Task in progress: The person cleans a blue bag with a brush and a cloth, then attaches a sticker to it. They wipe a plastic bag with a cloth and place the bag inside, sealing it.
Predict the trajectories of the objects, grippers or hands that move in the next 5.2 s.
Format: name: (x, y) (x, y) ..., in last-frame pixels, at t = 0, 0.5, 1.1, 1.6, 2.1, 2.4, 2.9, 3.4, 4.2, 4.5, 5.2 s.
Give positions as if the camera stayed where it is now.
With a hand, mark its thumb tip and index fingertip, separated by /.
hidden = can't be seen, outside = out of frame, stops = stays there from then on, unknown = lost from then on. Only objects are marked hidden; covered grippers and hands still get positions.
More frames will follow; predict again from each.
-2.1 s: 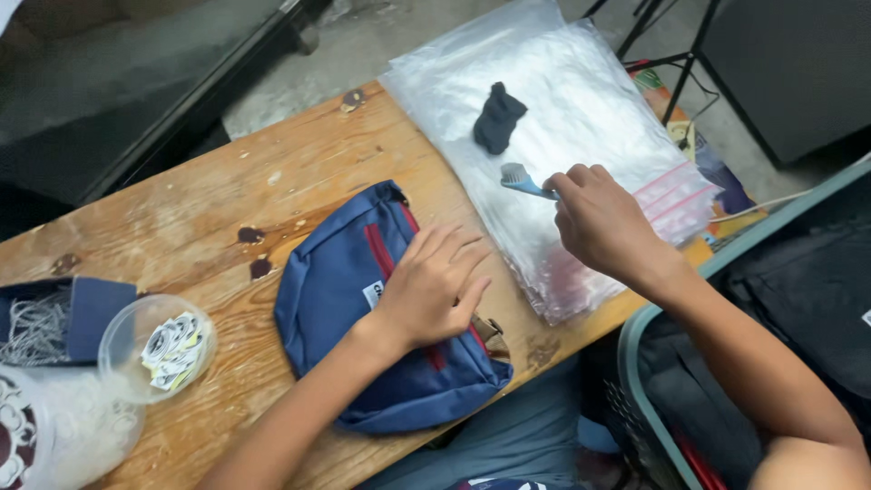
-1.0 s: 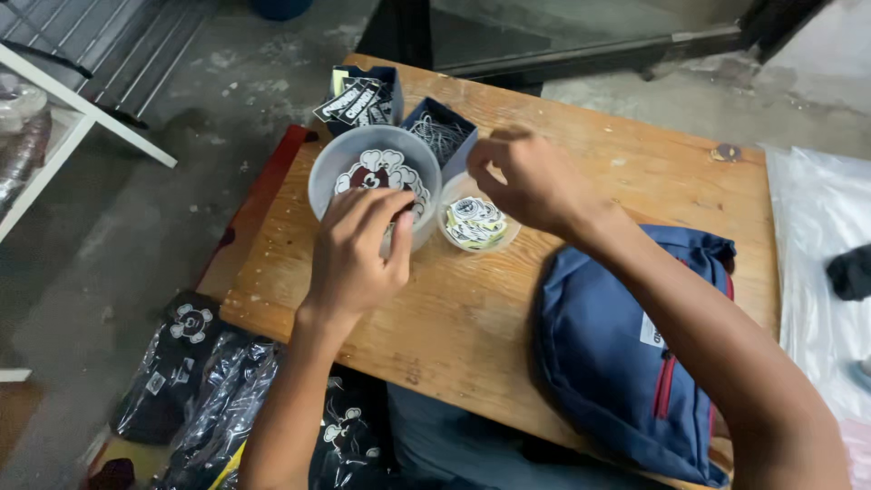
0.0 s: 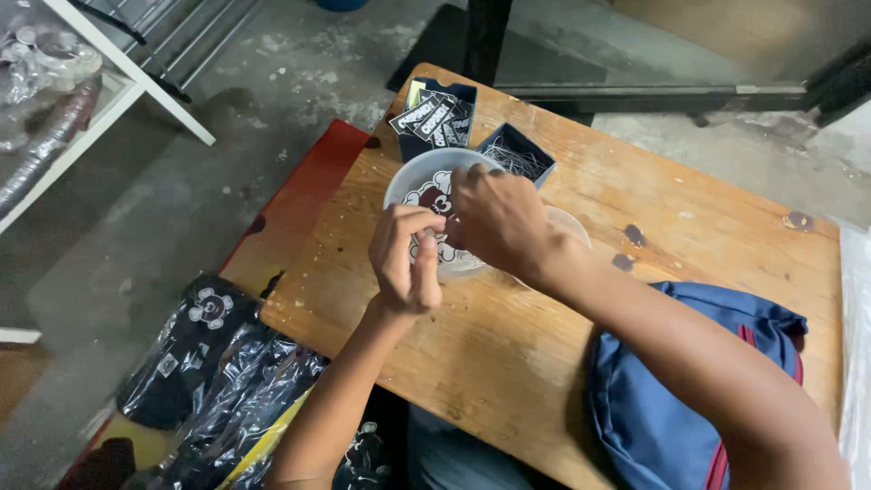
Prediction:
skull and crossbones tag: (438, 211) (496, 223) (759, 389) (741, 411) (743, 417) (744, 421) (737, 421) (744, 424) (764, 440) (755, 437) (719, 447)
small metal ball chain: hidden (548, 205) (828, 412) (798, 433) (784, 436) (783, 443) (794, 449) (752, 426) (763, 428) (766, 441) (762, 469)
left hand: (427, 237)/(447, 225) (487, 237)/(455, 182) (774, 382)/(772, 380) (743, 404)/(741, 401) (743, 408)/(742, 405) (743, 412)/(743, 410) (739, 413)/(737, 410) (749, 416)/(747, 412) (765, 428)/(762, 426) (755, 425)/(760, 421) (715, 440)/(731, 416)
right hand: (455, 225)/(468, 198) (520, 219)/(525, 212) (793, 412)/(796, 392) (757, 420)/(757, 409) (742, 420)/(742, 410) (749, 426)/(741, 418) (768, 438)/(759, 417) (754, 439)/(763, 429) (796, 426)/(767, 420) (818, 428)/(799, 429) (795, 453)/(797, 442)

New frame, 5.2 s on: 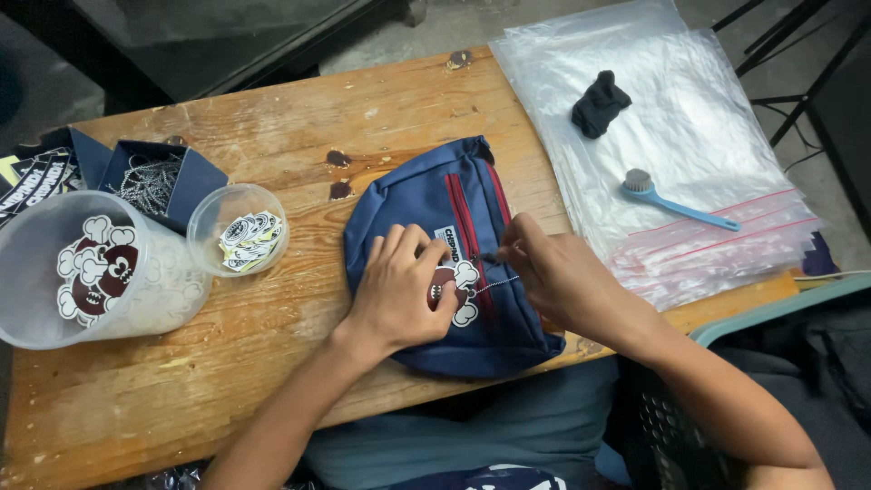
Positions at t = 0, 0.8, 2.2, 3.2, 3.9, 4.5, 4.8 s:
skull and crossbones tag: (452, 291) (498, 296) (465, 278) stops
small metal ball chain: (498, 282) (521, 269) hidden hidden (547, 287) stops
left hand: (449, 287)/(445, 260) (520, 278)/(528, 261) (521, 297)/(532, 297) (539, 283)/(543, 284) (540, 289)/(549, 282) stops
right hand: (508, 252)/(506, 242) (536, 272)/(536, 269) (545, 334)/(553, 324) (563, 285)/(556, 285) (556, 278)/(551, 279) (556, 297)/(569, 296) (554, 300)/(557, 298)

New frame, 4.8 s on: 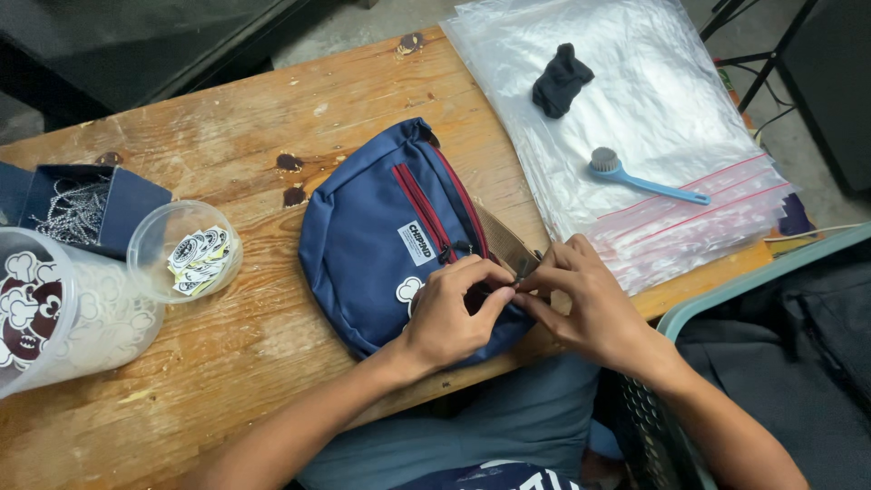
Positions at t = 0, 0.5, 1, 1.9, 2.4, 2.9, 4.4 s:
skull and crossbones tag: (410, 293) (410, 293) (454, 296) stops
small metal ball chain: (516, 284) (520, 286) (509, 293) (498, 291) (492, 283) (476, 272) (477, 276)
left hand: (509, 287)/(516, 282) (515, 286)/(518, 257) (493, 290)/(464, 275) (490, 274)/(480, 266) (484, 275)/(478, 265) (488, 280)/(481, 265) (479, 284)/(483, 267)
right hand: (519, 297)/(522, 294) (524, 297)/(535, 303) (523, 272)/(529, 280) (499, 263)/(509, 233) (497, 266)/(492, 247) (492, 280)/(491, 258) (484, 285)/(492, 279)

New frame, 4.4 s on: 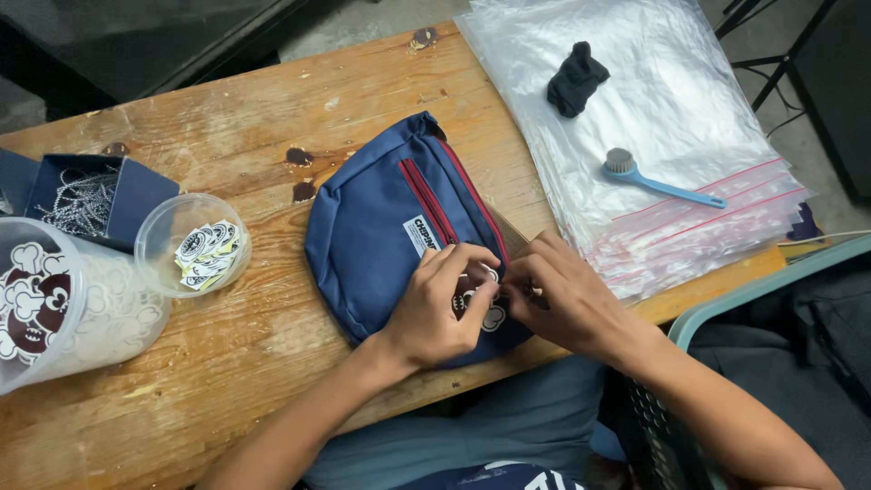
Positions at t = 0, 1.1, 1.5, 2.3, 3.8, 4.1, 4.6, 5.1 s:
skull and crossbones tag: (474, 297) (495, 317) stops
small metal ball chain: (493, 275) (499, 282) (501, 278) (501, 282) (494, 299) (499, 287) (503, 285) (503, 278)
left hand: (494, 283)/(500, 266) (489, 280)/(489, 289) (496, 275)/(500, 277) (497, 278)/(502, 284) (501, 278)/(501, 286) (493, 283)/(499, 284) (496, 283)/(502, 284) (493, 273)/(499, 277)
right hand: (499, 285)/(507, 279) (514, 271)/(520, 270) (507, 280)/(509, 284) (510, 268)/(509, 269) (510, 281)/(507, 284) (507, 276)/(506, 280) (508, 278)/(511, 284) (522, 273)/(520, 271)

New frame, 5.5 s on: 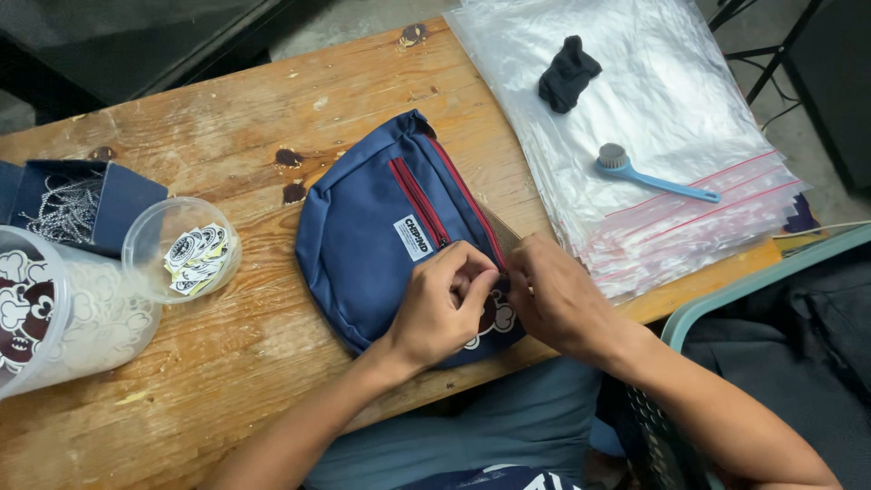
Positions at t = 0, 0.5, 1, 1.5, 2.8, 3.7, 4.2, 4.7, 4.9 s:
blue pouch bag with red zippers: (403, 240) (403, 240) (403, 240) (396, 246) (399, 252) outside (802, 485) (754, 445) (754, 445)
light blue brush: (649, 180) (649, 180) (649, 180) (649, 180) (649, 180) (649, 180) (649, 180) (649, 180) (632, 175)
skull and crossbones tag: (490, 316) (490, 316) (490, 316) (490, 316) (322, 283) (789, 391) (733, 396) (725, 399) (725, 399)
small metal ball chain: (501, 276) (493, 275) (493, 278) hidden (341, 323) (734, 389) (697, 390) (685, 389) (685, 389)
left hand: (492, 270)/(494, 271) (486, 269)/(488, 273) (492, 267)/(492, 273) (486, 301)/(489, 284) (322, 324)/(280, 313) (815, 388)/(829, 374) (758, 393)/(764, 374) (578, 236)/(605, 225) (587, 231)/(614, 217)
right hand: (512, 273)/(509, 270) (501, 278)/(498, 270) (509, 273)/(504, 279) (483, 306)/(461, 268) (448, 209)/(466, 170) outside outside (695, 229)/(708, 215) (650, 194)/(652, 179)

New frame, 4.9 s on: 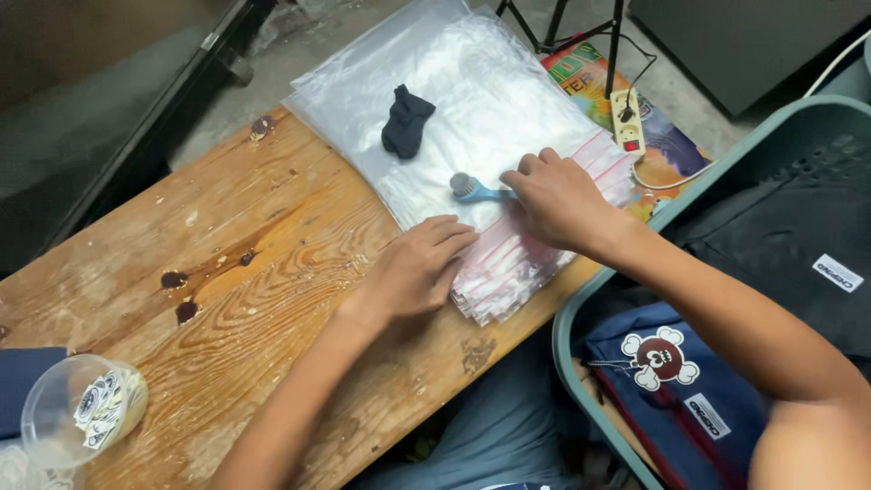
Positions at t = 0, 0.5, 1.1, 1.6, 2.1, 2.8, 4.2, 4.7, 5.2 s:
light blue brush: (490, 193) (493, 198) (518, 178) (548, 197) (481, 203) stops
black cloth: (406, 122) (406, 122) (406, 122) (265, 256) (272, 280) (306, 341) (307, 137) (320, 195) (335, 364)
clear zip plastic bag: (470, 143) (470, 143) (445, 159) (268, 287) (130, 399) stops
left hand: (460, 259)/(478, 239) (450, 236)/(486, 223) (424, 249)/(424, 261) (272, 386)/(272, 402) (203, 331)/(201, 290) (252, 395)/(216, 309) (282, 425)/(220, 346) (293, 426)/(242, 349) (293, 428)/(237, 348)
right hand: (513, 204)/(513, 189) (513, 204)/(514, 200) (537, 190)/(541, 183) (458, 198)/(482, 177) (253, 323)/(233, 310) (287, 364)/(251, 365) (288, 155)/(276, 142) (306, 219)/(287, 207) (333, 381)/(308, 372)

